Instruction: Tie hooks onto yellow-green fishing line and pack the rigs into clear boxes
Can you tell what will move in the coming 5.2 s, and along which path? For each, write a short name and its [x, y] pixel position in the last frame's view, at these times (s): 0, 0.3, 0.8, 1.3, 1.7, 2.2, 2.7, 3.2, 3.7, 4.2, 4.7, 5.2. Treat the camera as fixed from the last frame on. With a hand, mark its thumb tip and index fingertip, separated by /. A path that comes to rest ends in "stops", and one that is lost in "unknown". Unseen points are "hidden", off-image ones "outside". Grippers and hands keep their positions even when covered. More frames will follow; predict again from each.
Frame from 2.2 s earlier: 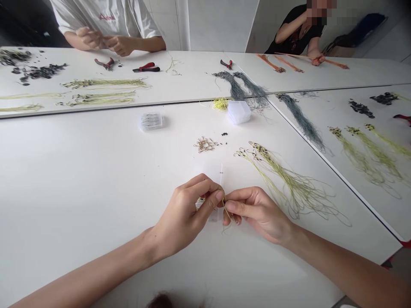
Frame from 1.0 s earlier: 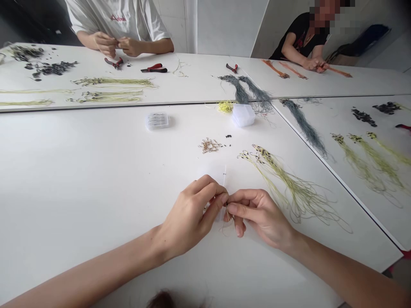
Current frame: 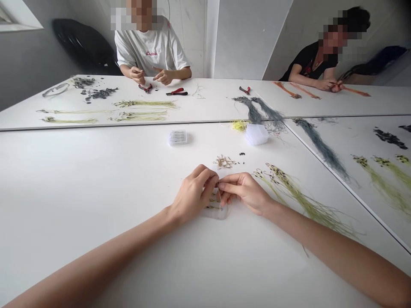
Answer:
yellow-green fishing line rig with hook: [219, 189] [224, 184] [226, 194] [227, 187] [232, 182] [232, 182] [231, 184] [235, 182] [236, 181] [228, 186] [227, 187] [232, 180]
left hand: [215, 179]/[216, 185] [218, 175]/[220, 179] [220, 182]/[222, 187] [223, 181]/[224, 173] [232, 186]/[237, 198] [231, 188]/[228, 204] [230, 187]/[229, 204] [233, 193]/[233, 207] [233, 193]/[229, 207] [227, 183]/[222, 195] [225, 181]/[224, 180] [229, 187]/[231, 190]
right hand: [219, 185]/[214, 188] [226, 179]/[221, 182] [227, 190]/[224, 193] [231, 185]/[227, 186] [234, 183]/[231, 185] [234, 183]/[231, 183] [232, 186]/[229, 184] [239, 175]/[237, 177] [239, 176]/[237, 179] [231, 190]/[228, 192] [230, 191]/[227, 194] [235, 181]/[233, 183]

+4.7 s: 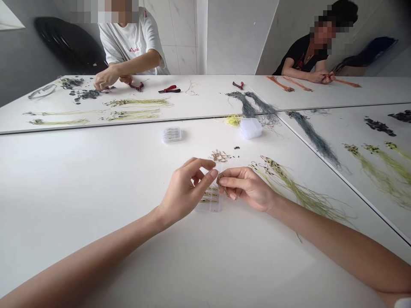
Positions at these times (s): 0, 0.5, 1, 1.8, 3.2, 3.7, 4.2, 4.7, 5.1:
yellow-green fishing line rig with hook: [218, 179] [223, 172] [222, 175] [222, 174] [219, 175] [222, 174] [223, 172] [224, 173] [227, 169]
left hand: [216, 173]/[216, 173] [220, 179]/[223, 182] [222, 183]/[225, 190] [216, 183]/[222, 179] [216, 175]/[219, 179] [220, 173]/[225, 180] [220, 174]/[226, 177] [225, 172]/[222, 182] [220, 169]/[224, 174]
right hand: [222, 182]/[220, 185] [226, 172]/[225, 174] [224, 175]/[225, 180] [224, 174]/[223, 178] [221, 179]/[223, 184] [223, 177]/[223, 183] [222, 175]/[224, 182] [225, 177]/[224, 181] [230, 169]/[228, 174]

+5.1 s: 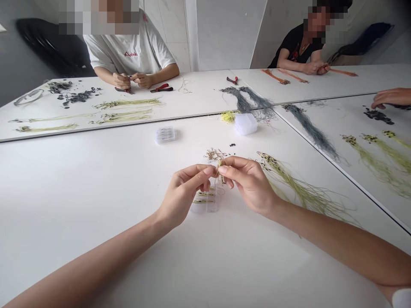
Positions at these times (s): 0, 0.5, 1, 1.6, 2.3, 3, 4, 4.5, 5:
yellow-green fishing line rig with hook: [218, 169] [219, 170] [217, 171] [215, 171] [214, 171] [211, 174] [214, 172] [216, 171] [223, 166]
left hand: [211, 170]/[216, 175] [216, 176]/[226, 187] [215, 175]/[224, 186] [214, 174]/[218, 188] [213, 174]/[218, 188] [209, 172]/[213, 185] [214, 176]/[219, 186] [213, 176]/[223, 188] [220, 179]/[220, 191]
right hand: [221, 170]/[220, 175] [221, 169]/[220, 176] [219, 171]/[217, 175] [218, 172]/[214, 173] [217, 174]/[210, 180] [216, 177]/[209, 187] [216, 176]/[212, 174] [218, 172]/[216, 174] [226, 160]/[223, 162]

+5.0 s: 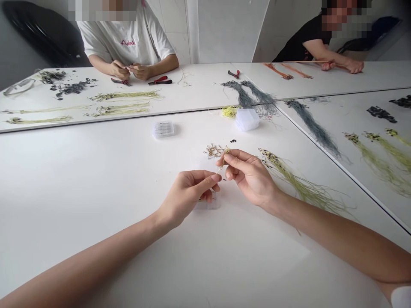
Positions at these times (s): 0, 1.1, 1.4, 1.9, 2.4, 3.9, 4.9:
yellow-green fishing line rig with hook: [224, 163] [213, 170] [215, 169] [218, 171] [216, 169] [214, 181] [210, 186]
left hand: [220, 176]/[221, 188] [208, 161]/[210, 167] [204, 159]/[207, 164] [218, 176]/[222, 184] [219, 179]/[222, 190] [211, 185]/[221, 178] [207, 191]/[224, 176]
right hand: [227, 156]/[224, 158] [214, 176]/[212, 181] [217, 171]/[215, 173] [219, 166]/[218, 170] [217, 171]/[216, 175] [215, 182]/[214, 189] [218, 190]/[229, 177]

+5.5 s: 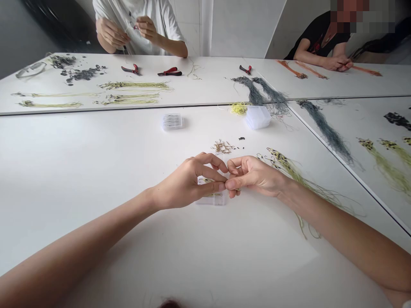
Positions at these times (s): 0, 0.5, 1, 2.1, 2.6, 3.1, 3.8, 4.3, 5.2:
yellow-green fishing line rig with hook: [224, 182] [222, 178] [210, 186] [212, 195] [213, 198] [212, 195] [216, 200] stops
left hand: [226, 186]/[235, 192] [218, 179]/[224, 185] [209, 189]/[213, 196] [208, 201]/[213, 207] [211, 202]/[216, 207] [209, 199]/[215, 205] [210, 200]/[218, 208] stops
right hand: [228, 187]/[242, 175] [227, 182]/[226, 178] [220, 192]/[216, 203] [222, 199]/[218, 208] [223, 201]/[220, 209] [223, 199]/[219, 208] [227, 203]/[223, 211] [232, 206]/[226, 213] [227, 202]/[226, 213]

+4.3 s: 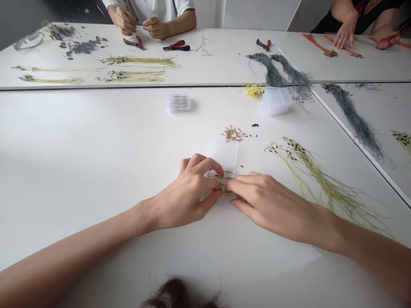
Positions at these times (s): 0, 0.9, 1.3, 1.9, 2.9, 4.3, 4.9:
left hand: [217, 191]/[224, 201] [218, 189]/[223, 198] [218, 188]/[219, 198] [220, 187]/[215, 196] [219, 188]/[226, 194] [218, 189]/[222, 198] [219, 190]/[225, 196]
right hand: [241, 197]/[235, 203] [236, 192]/[234, 203] [231, 191]/[227, 198] [231, 191]/[232, 201] stops

